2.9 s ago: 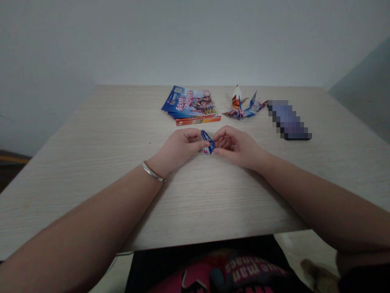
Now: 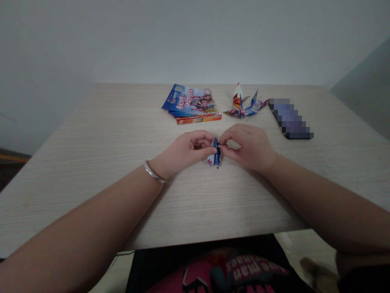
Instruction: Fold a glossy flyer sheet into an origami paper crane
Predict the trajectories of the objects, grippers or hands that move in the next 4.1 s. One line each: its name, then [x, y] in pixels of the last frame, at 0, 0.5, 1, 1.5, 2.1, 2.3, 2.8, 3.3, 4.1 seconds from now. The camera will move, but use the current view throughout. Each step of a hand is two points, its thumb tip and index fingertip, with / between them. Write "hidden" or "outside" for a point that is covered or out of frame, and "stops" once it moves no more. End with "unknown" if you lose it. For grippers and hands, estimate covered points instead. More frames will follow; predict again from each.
blue glossy origami crane: [215, 154] [213, 153] [211, 151] [210, 147] [211, 146] [213, 148] [211, 147] stops
left hand: [219, 152]/[216, 149] [218, 151]/[214, 147] [216, 146]/[213, 146] [215, 142]/[209, 144] [212, 143]/[209, 144] [216, 145]/[213, 144] [214, 144]/[210, 146] [214, 143]/[211, 147] [213, 140]/[208, 145]
right hand: [221, 145]/[221, 147] [218, 146]/[218, 148] [219, 145]/[217, 146] [217, 144]/[216, 143] [218, 144]/[220, 144] [217, 145]/[220, 144] [216, 146]/[219, 144] [215, 146]/[218, 146] [209, 153]/[215, 150]

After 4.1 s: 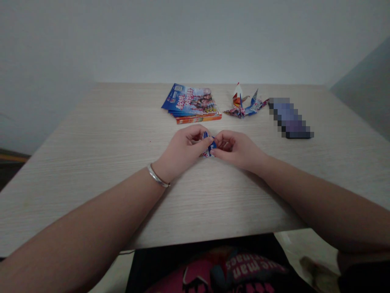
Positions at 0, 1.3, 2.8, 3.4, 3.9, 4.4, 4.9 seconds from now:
blue glossy origami crane: [210, 145] [211, 140] [213, 141] stops
left hand: [213, 140]/[208, 145] [210, 141]/[207, 148] [213, 139]/[210, 140] [206, 137]/[202, 135] [208, 139]/[206, 144] [210, 142]/[208, 145] [207, 139]/[205, 142]
right hand: [209, 153]/[215, 150] [212, 149]/[219, 151] [217, 143]/[217, 143] [220, 139]/[224, 137] [222, 136]/[224, 135] [214, 143]/[219, 143] [219, 136]/[220, 136]

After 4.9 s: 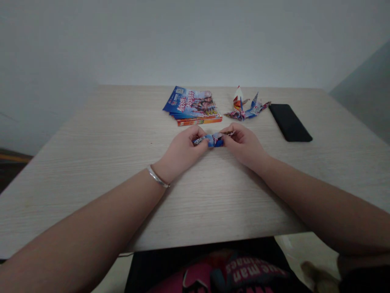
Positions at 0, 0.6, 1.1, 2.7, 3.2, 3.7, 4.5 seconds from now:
left hand: [207, 141]/[205, 144] [212, 141]/[208, 145] [208, 137]/[202, 145] [213, 135]/[205, 147] unknown

